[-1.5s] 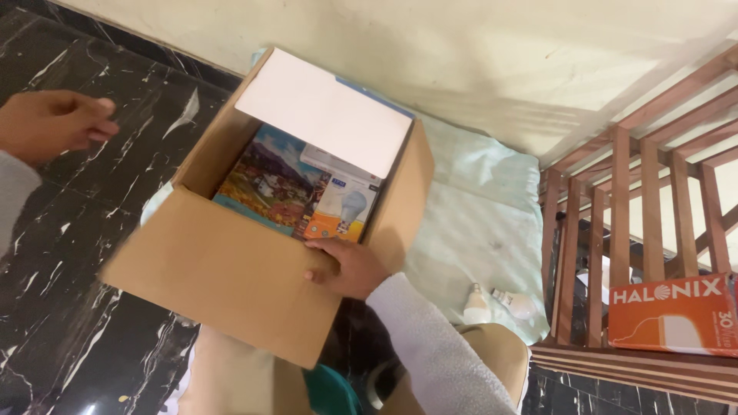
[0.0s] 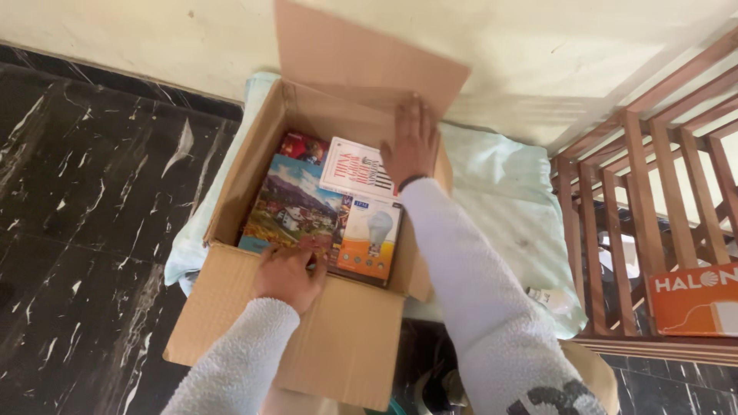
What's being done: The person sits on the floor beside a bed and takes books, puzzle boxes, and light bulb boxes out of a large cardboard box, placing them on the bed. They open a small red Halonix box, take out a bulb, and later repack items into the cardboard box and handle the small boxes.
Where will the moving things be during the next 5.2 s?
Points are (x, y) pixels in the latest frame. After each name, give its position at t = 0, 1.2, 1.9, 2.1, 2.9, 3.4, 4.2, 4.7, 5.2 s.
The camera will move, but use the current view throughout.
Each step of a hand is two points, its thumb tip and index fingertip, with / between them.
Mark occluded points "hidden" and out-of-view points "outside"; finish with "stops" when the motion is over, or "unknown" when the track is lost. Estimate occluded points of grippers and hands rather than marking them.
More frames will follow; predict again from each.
large cardboard box: (323, 202) (322, 210) (318, 213) (314, 215) (306, 206) stops
white Think & Grow Rich book: (363, 169) (362, 168) (371, 164) (409, 198) (417, 244) (409, 252) (468, 228) (435, 231) (408, 200)
left hand: (320, 259)/(309, 264) (319, 255)/(311, 261) (319, 249)/(315, 245) (315, 245)/(306, 245) (368, 239)/(370, 236) (371, 247)/(379, 244) (388, 251)/(394, 236) (387, 251)/(389, 244) (375, 234)/(377, 219)
right hand: (383, 145)/(404, 104) (349, 182)/(347, 163) (403, 163)/(403, 159) (450, 201)/(437, 196) (444, 229)/(439, 221) (418, 244)/(430, 218) (496, 219)/(476, 210) (444, 239)/(443, 211) (444, 248)/(432, 224)

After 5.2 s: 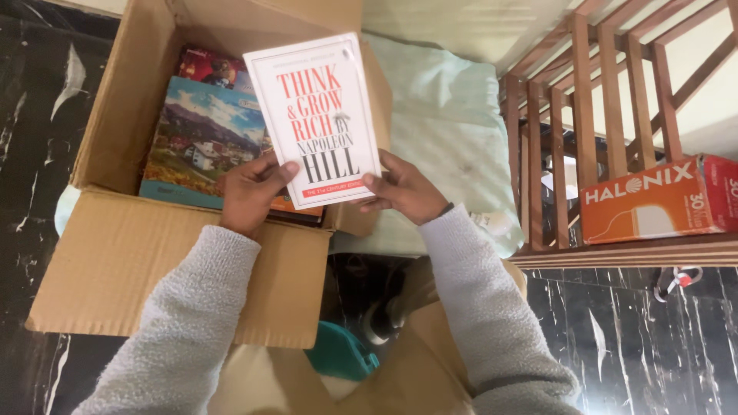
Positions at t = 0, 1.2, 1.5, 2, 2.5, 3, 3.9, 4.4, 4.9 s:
white Think & Grow Rich book: (315, 121) (498, 157) (495, 162) (497, 161) (491, 164) stops
white and orange light bulb pack: (295, 172) (295, 172) (295, 172) (295, 172) (295, 172) (295, 172) (308, 166) (306, 118) (335, 124)
left hand: (292, 166)/(295, 150) (303, 178)/(307, 180) (303, 178)/(306, 179) (303, 178)/(306, 179) (302, 180)/(306, 178) (275, 145)/(274, 143) (299, 169)/(286, 170) (272, 121)/(270, 116) (291, 137)/(294, 132)
right hand: (366, 176)/(357, 151) (517, 175)/(511, 178) (512, 192)/(520, 178) (518, 189)/(522, 171) (512, 170)/(531, 163) (416, 145)/(424, 131) (404, 155)/(409, 141) (400, 154)/(405, 141) (353, 177)/(355, 156)

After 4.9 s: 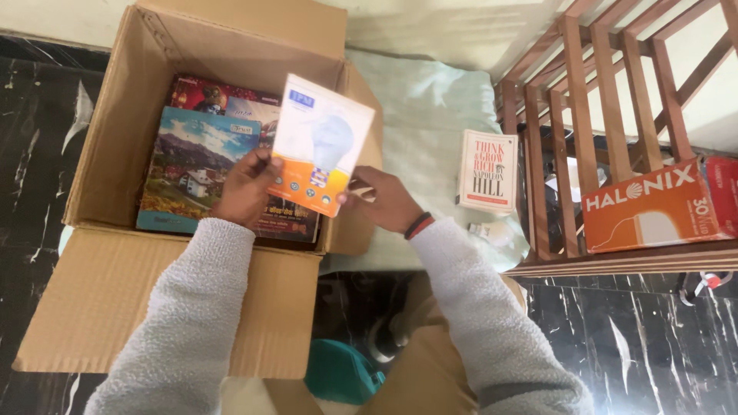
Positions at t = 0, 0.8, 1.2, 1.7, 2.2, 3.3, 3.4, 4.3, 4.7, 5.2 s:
white and orange light bulb pack: (319, 145) (495, 133) (502, 175) (493, 177) (485, 182) stops
blue notebook with mountain village cover: (196, 171) (196, 171) (196, 171) (196, 171) (196, 171) (228, 170) (234, 168) (249, 130) (255, 103) (284, 121)
left hand: (279, 160)/(282, 154) (274, 160)/(273, 158) (274, 161)/(273, 160) (276, 160)/(274, 158) (271, 161)/(264, 157) (209, 180)/(189, 173) (213, 186)/(194, 180) (214, 156)/(210, 156) (213, 186)/(217, 163) (234, 190)/(234, 178)
right hand: (342, 196)/(345, 174) (513, 146)/(519, 136) (518, 186)/(523, 179) (511, 167)/(523, 166) (366, 193)/(367, 168) (328, 222)/(321, 199) (327, 221)/(321, 198) (328, 218)/(322, 197) (331, 203)/(327, 184) (351, 177)/(352, 175)

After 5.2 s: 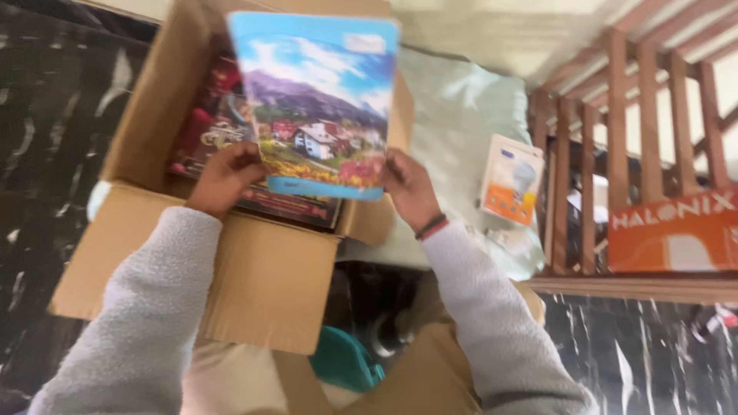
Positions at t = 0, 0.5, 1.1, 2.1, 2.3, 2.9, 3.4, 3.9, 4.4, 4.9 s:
blue notebook with mountain village cover: (317, 106) (504, 118) (451, 167) (452, 184) stops
pale booklet with deity chariot cover: (294, 202) (294, 202) (294, 202) (294, 202) (294, 202) (301, 155) (302, 152) (275, 127) (315, 97) (370, 110)
left hand: (262, 168)/(263, 157) (263, 163)/(263, 164) (261, 162)/(262, 161) (261, 153)/(258, 151) (277, 174)/(248, 163) (278, 191)/(237, 172) (252, 156)/(208, 149) (211, 132)/(224, 144) (233, 144)/(247, 143) (290, 171)/(297, 167)
right hand: (377, 168)/(377, 166) (529, 148)/(531, 139) (479, 175)/(485, 163) (451, 164)/(461, 154) (452, 165)/(461, 155) (524, 148)/(518, 145) (495, 152)/(493, 148) (478, 155)/(480, 147) (464, 149)/(460, 145) (423, 162)/(425, 132)

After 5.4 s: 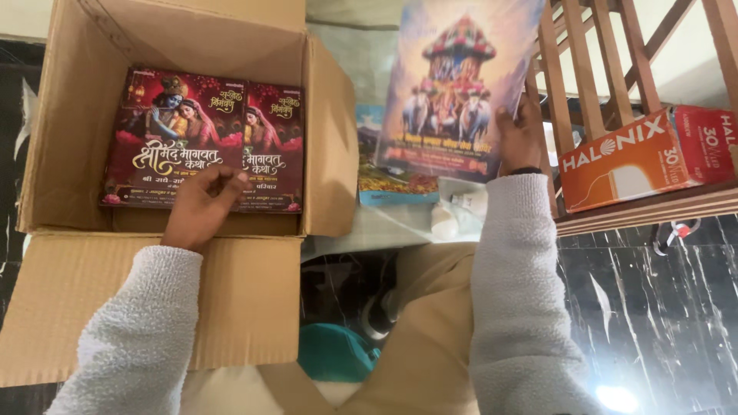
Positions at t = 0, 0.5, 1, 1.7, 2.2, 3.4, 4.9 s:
pale booklet with deity chariot cover: (455, 86) (402, 137) (394, 145) (394, 145) (394, 145) (394, 145) hidden
red Krishna booklet: (175, 141) (175, 141) (175, 141) (175, 141) (162, 148) (191, 79) (420, 97)
left hand: (242, 179)/(246, 179) (241, 178)/(245, 180) (243, 176)/(243, 179) (207, 146)/(200, 152) (149, 143)/(163, 135) (180, 159)/(185, 145) (177, 152)/(195, 149)
right hand: (500, 107)/(506, 90) (431, 128)/(433, 116) (442, 104)/(446, 101) (368, 148)/(369, 137) (370, 145)/(373, 135) (368, 141)/(366, 137) (487, 88)/(487, 84)

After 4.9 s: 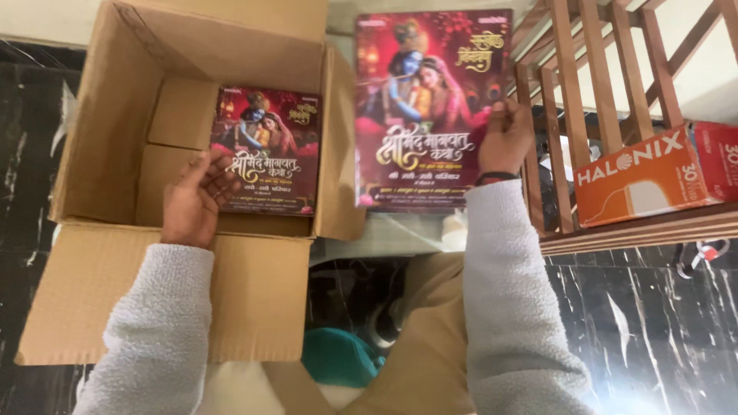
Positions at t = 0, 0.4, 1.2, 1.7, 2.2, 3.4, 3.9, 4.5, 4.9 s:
red Krishna booklet: (431, 111) (442, 137) (392, 165) (392, 165) (392, 165) (392, 165) (392, 165) (392, 165) hidden
red Krishna booklet: (263, 151) (263, 151) (266, 151) (262, 148) (233, 135) (307, 130) (382, 107) (433, 135) (414, 160)
left hand: (200, 155)/(217, 153) (199, 155)/(216, 154) (226, 175)/(198, 160) (229, 170)/(201, 171) (169, 153)/(165, 138) (237, 195)/(248, 170) (210, 171)/(219, 163) (199, 168)/(209, 162) (198, 166)/(208, 160)
right hand: (498, 103)/(499, 99) (496, 113)/(499, 112) (453, 111)/(446, 112) (449, 110)/(442, 111) (446, 111)/(440, 114) (367, 153)/(360, 150) (447, 111)/(439, 106) (474, 120)/(475, 116) (458, 134)/(469, 129)

